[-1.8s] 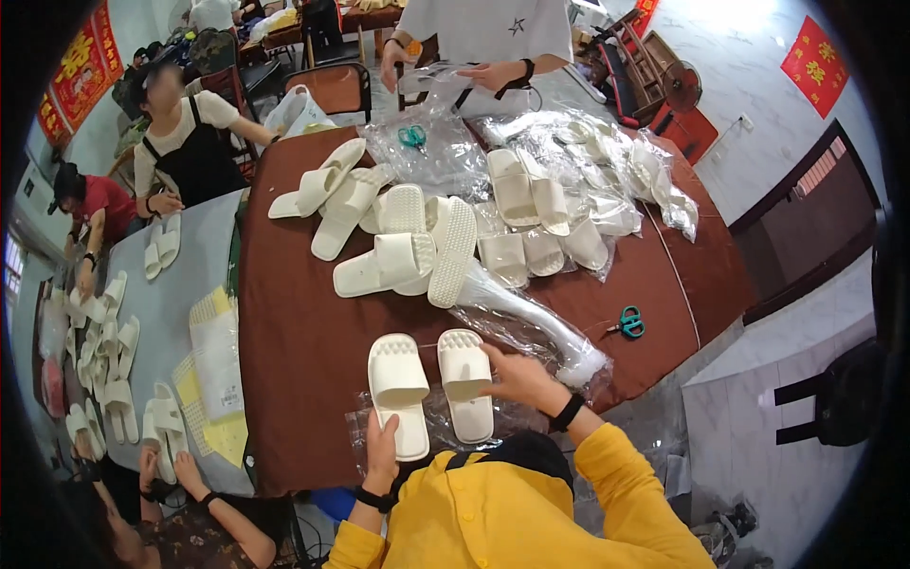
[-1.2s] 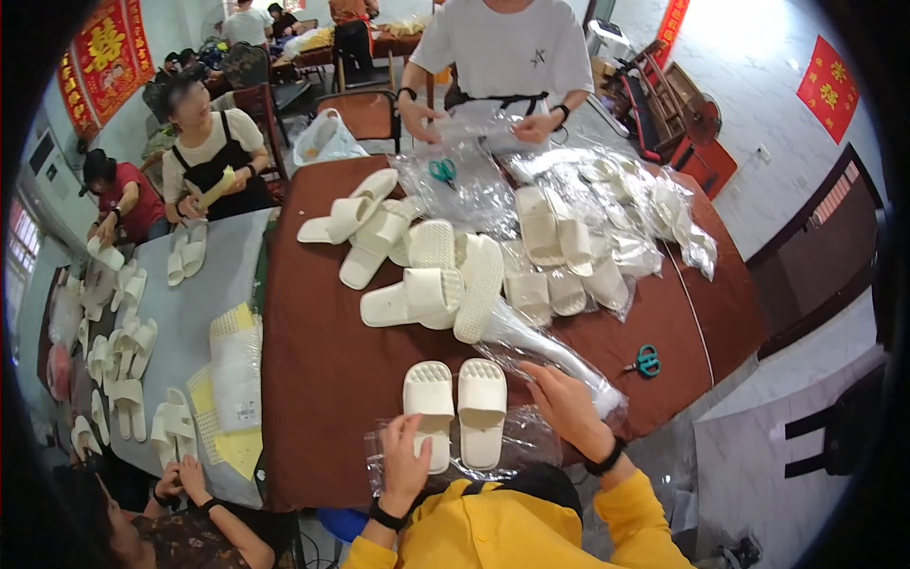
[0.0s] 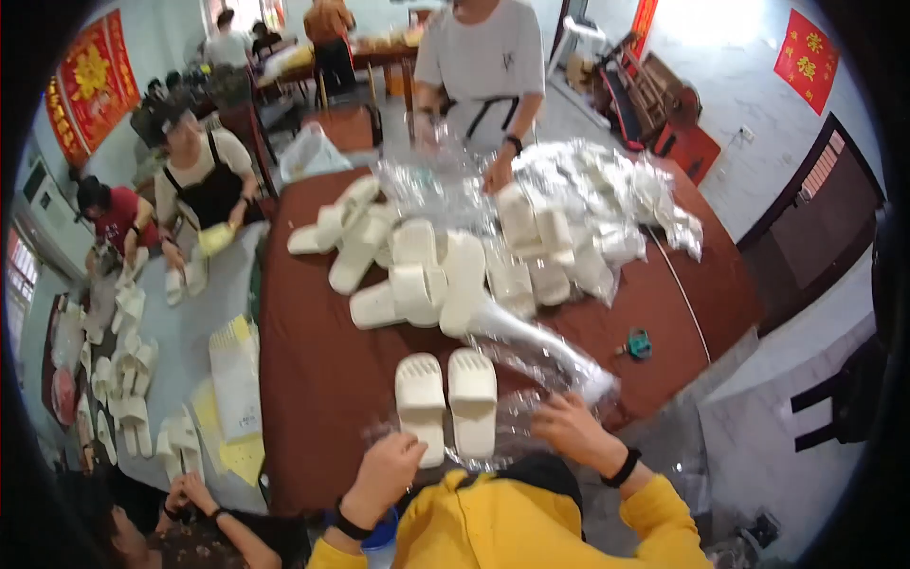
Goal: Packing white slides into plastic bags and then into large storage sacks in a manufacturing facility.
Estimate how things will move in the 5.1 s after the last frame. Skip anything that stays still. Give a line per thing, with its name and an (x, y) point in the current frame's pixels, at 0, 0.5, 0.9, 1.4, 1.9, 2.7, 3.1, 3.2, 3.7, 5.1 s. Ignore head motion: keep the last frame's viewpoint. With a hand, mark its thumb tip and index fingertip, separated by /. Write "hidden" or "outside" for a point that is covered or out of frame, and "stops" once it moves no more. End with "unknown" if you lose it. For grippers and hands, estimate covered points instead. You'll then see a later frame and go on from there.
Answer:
thin plastic loop tie: hidden hidden hidden hidden hidden (490, 354) (436, 350) (423, 360) (413, 372) (445, 375)
left hand: (421, 465)/(425, 460) (433, 469)/(439, 460) (432, 441)/(431, 413) (469, 437)/(437, 401) (459, 427)/(436, 406) (459, 417)/(436, 404) (461, 419)/(440, 407) (463, 420)/(443, 408) (462, 422)/(442, 408) (435, 384)/(441, 374)
right hand: (547, 445)/(541, 443) (491, 452)/(477, 449) (483, 429)/(473, 411) (473, 433)/(470, 407) (471, 425)/(468, 408) (491, 350)/(494, 345) (445, 347)/(444, 346) (426, 359)/(424, 358) (414, 373)/(416, 371) (452, 377)/(456, 369)

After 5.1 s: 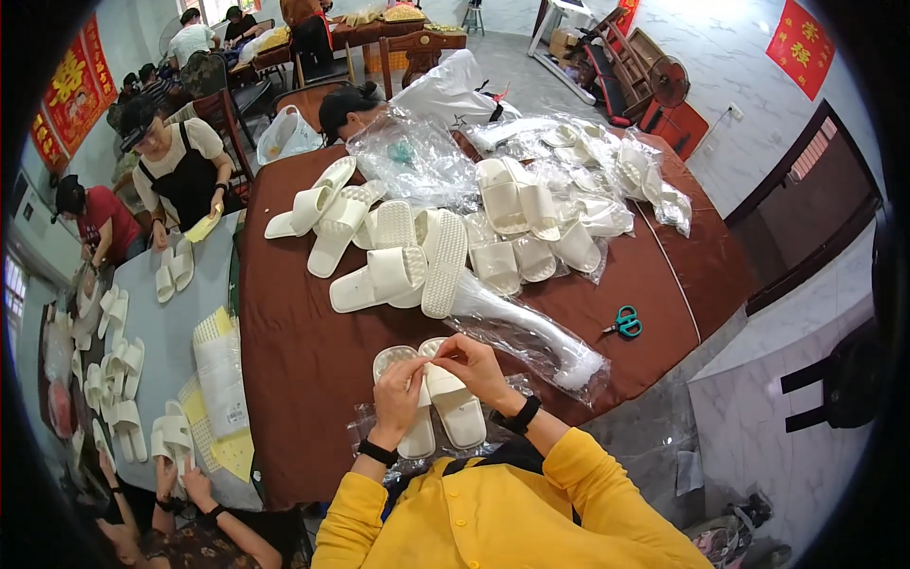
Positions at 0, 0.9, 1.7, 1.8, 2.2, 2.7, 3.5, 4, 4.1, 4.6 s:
white slide sandal: (402, 398) (402, 398) (402, 398) (402, 398) (402, 398) (402, 398) (402, 398) (394, 391) (389, 388) (277, 370)
white slide sandal: (454, 391) (454, 391) (454, 391) (454, 391) (454, 391) (454, 391) (454, 391) (446, 389) (443, 390) (322, 381)
thin plastic loop tie: (429, 360) (432, 362) (434, 362) (434, 362) (434, 363) (437, 369) (293, 329) stops
left hand: (420, 369)/(425, 359) (423, 372)/(426, 364) (423, 375)/(425, 366) (423, 374)/(427, 366) (427, 372)/(430, 365) (434, 376)/(432, 372) (412, 364)/(407, 343) (448, 426)/(436, 404) (440, 417)/(422, 403) (318, 416)/(305, 405)
right hand: (437, 361)/(441, 354) (438, 364)/(442, 357) (440, 365)/(443, 357) (440, 366)/(442, 358) (439, 366)/(443, 359) (442, 372)/(443, 364) (457, 356)/(453, 338) (471, 402)/(469, 380) (471, 401)/(465, 381) (583, 272)/(579, 269)

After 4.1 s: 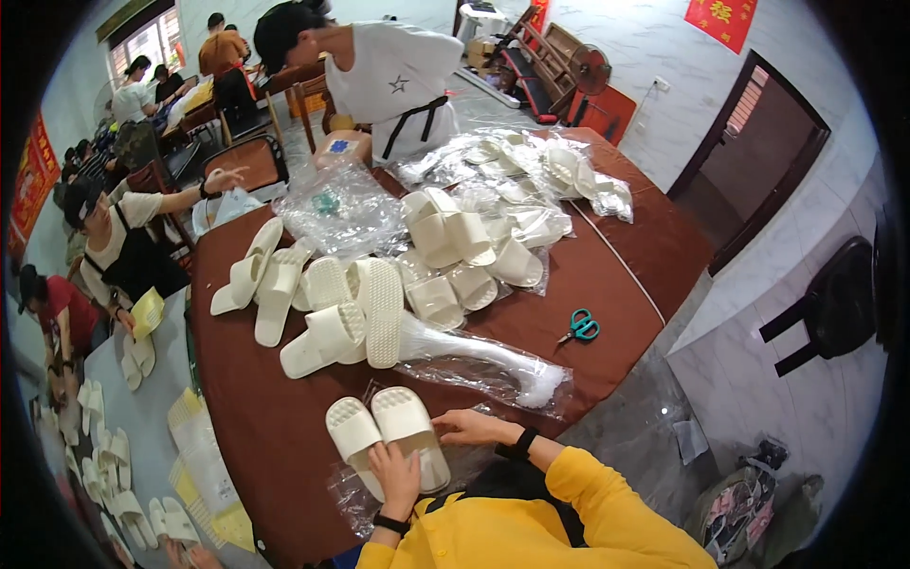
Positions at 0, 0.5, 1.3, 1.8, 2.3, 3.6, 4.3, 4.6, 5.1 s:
white slide sandal: (357, 442) (248, 447) stops
white slide sandal: (409, 434) (292, 450) stops
white slide sandal: hidden (531, 225) (531, 223) (547, 270) (373, 411) (355, 419) stops
white slide sandal: (515, 263) (515, 263) (519, 242) (545, 301) (413, 429) (409, 430) (410, 422) stops
clear plastic bag: (526, 246) (526, 246) (526, 219) (541, 259) (411, 419) (406, 397) (361, 504) (394, 481) (442, 473)
left hand: (414, 458)/(394, 449) (298, 481)/(284, 472) (385, 481)/(366, 454) (374, 466)/(358, 445) (330, 454)/(339, 439) (366, 481)/(286, 438) (265, 486)/(261, 472) (333, 474)/(332, 463) (413, 473)/(413, 475)
right hand: (441, 438)/(431, 419) (527, 285)/(522, 283) (566, 234)/(561, 241) (643, 238)/(637, 223) (498, 385)/(492, 383) (434, 498)/(383, 486) (464, 478)/(416, 497) (485, 424)/(452, 410) (514, 462)/(489, 438)

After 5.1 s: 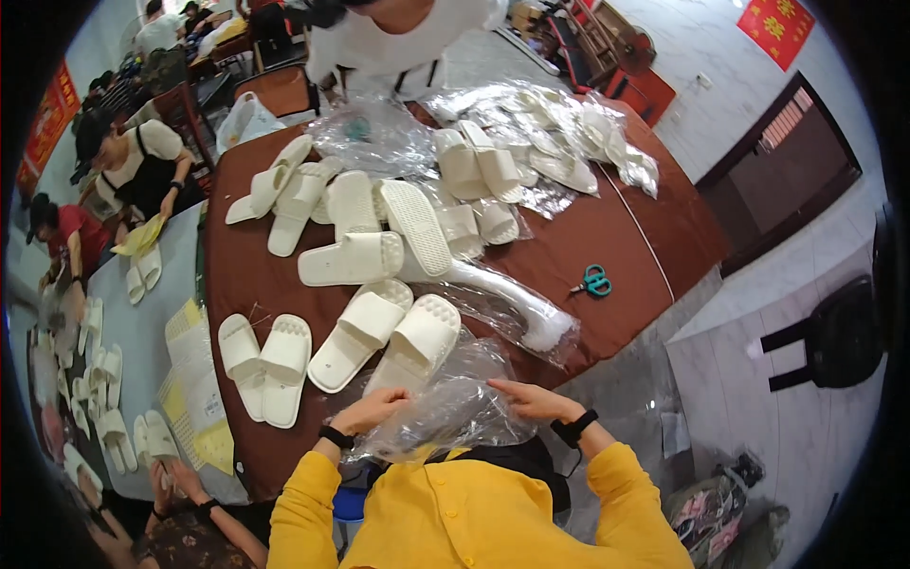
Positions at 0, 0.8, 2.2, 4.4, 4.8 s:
white slide sandal: (360, 334) (360, 334) (360, 333) (366, 352) (366, 352)
clear plastic bag: (438, 408) (420, 409) (409, 396) stops
left hand: (410, 403)/(409, 405) (421, 476)/(431, 425) (388, 365)/(372, 350) (446, 378)/(427, 347) (439, 368)/(429, 340)
right hand: (512, 409)/(490, 380) (494, 444)/(494, 398) (564, 348)/(564, 339) unknown

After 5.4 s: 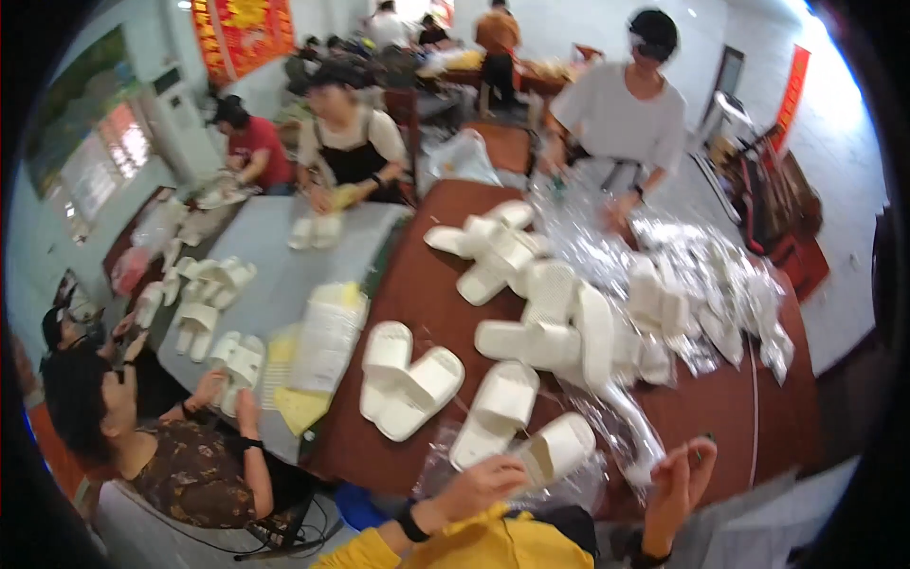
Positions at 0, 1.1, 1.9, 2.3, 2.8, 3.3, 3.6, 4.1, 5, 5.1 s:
white slide sandal: (495, 414) (495, 414) (496, 406) (496, 408) (497, 406) (497, 406) (499, 400) (495, 399) (474, 413) (469, 415)
white slide sandal: (547, 455) (547, 455) (542, 451) (544, 451) (541, 451) (542, 448) (536, 451) (538, 445) (512, 458) (508, 458)
thin plastic loop tie: hidden (518, 429) (515, 431) (521, 429) (519, 428) (521, 430) (520, 429) (544, 417) (517, 384) (519, 386)
left hand: (514, 490)/(524, 480) (496, 439)/(486, 438) (491, 459)/(487, 457) (480, 471)/(480, 465) (521, 436)/(514, 426) (516, 460)/(511, 471) (513, 425)/(504, 419) (518, 414)/(508, 409) (503, 454)/(496, 423) (502, 453)/(495, 424)
right hand: (677, 454)/(684, 445) (528, 473)/(527, 458) (583, 453)/(583, 446) (593, 443)/(593, 442) (579, 429)/(580, 427) (573, 429)/(576, 425) (571, 429)/(572, 426) (548, 422)/(555, 411) (518, 385)/(514, 363) (510, 384)/(501, 366)

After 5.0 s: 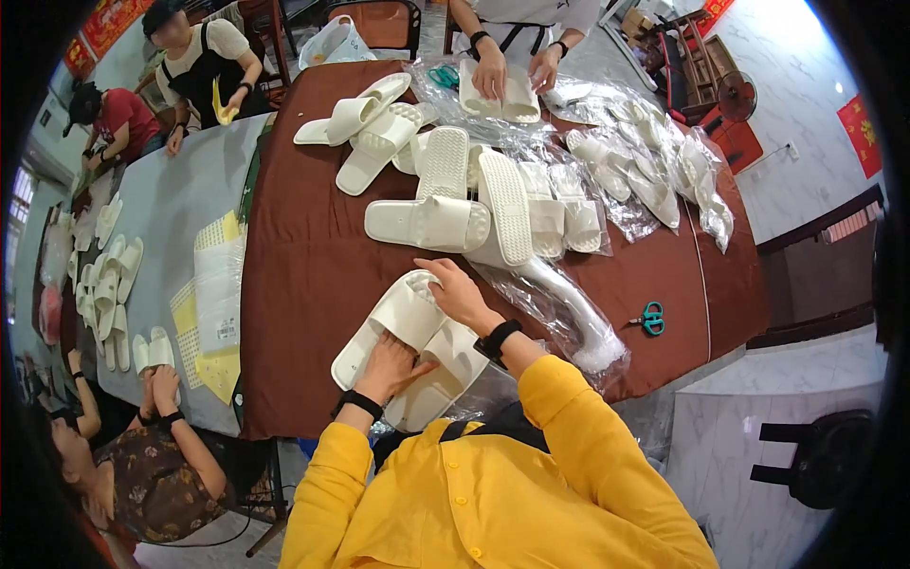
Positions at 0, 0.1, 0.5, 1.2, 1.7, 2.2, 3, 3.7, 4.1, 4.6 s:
thin plastic loop tie: (427, 284) (430, 286) (442, 294) (463, 308) (456, 315) (443, 326) (437, 324) (428, 329) (423, 334) (435, 332)
left hand: (433, 365)/(418, 331) (432, 364)/(417, 333) (437, 358)/(423, 330) (455, 316)/(459, 303) (447, 320)/(446, 314) (434, 332)/(438, 326) (429, 331)/(433, 324) (423, 341)/(428, 332) (423, 337)/(424, 335) (431, 336)/(432, 335)
right hand: (428, 285)/(417, 261) (420, 285)/(404, 267) (415, 278)/(420, 275) (464, 315)/(469, 311) (476, 316)/(475, 311) (455, 327)/(451, 319) (442, 331)/(446, 321) (435, 339)/(440, 333) (433, 338)/(436, 335) (444, 336)/(443, 329)

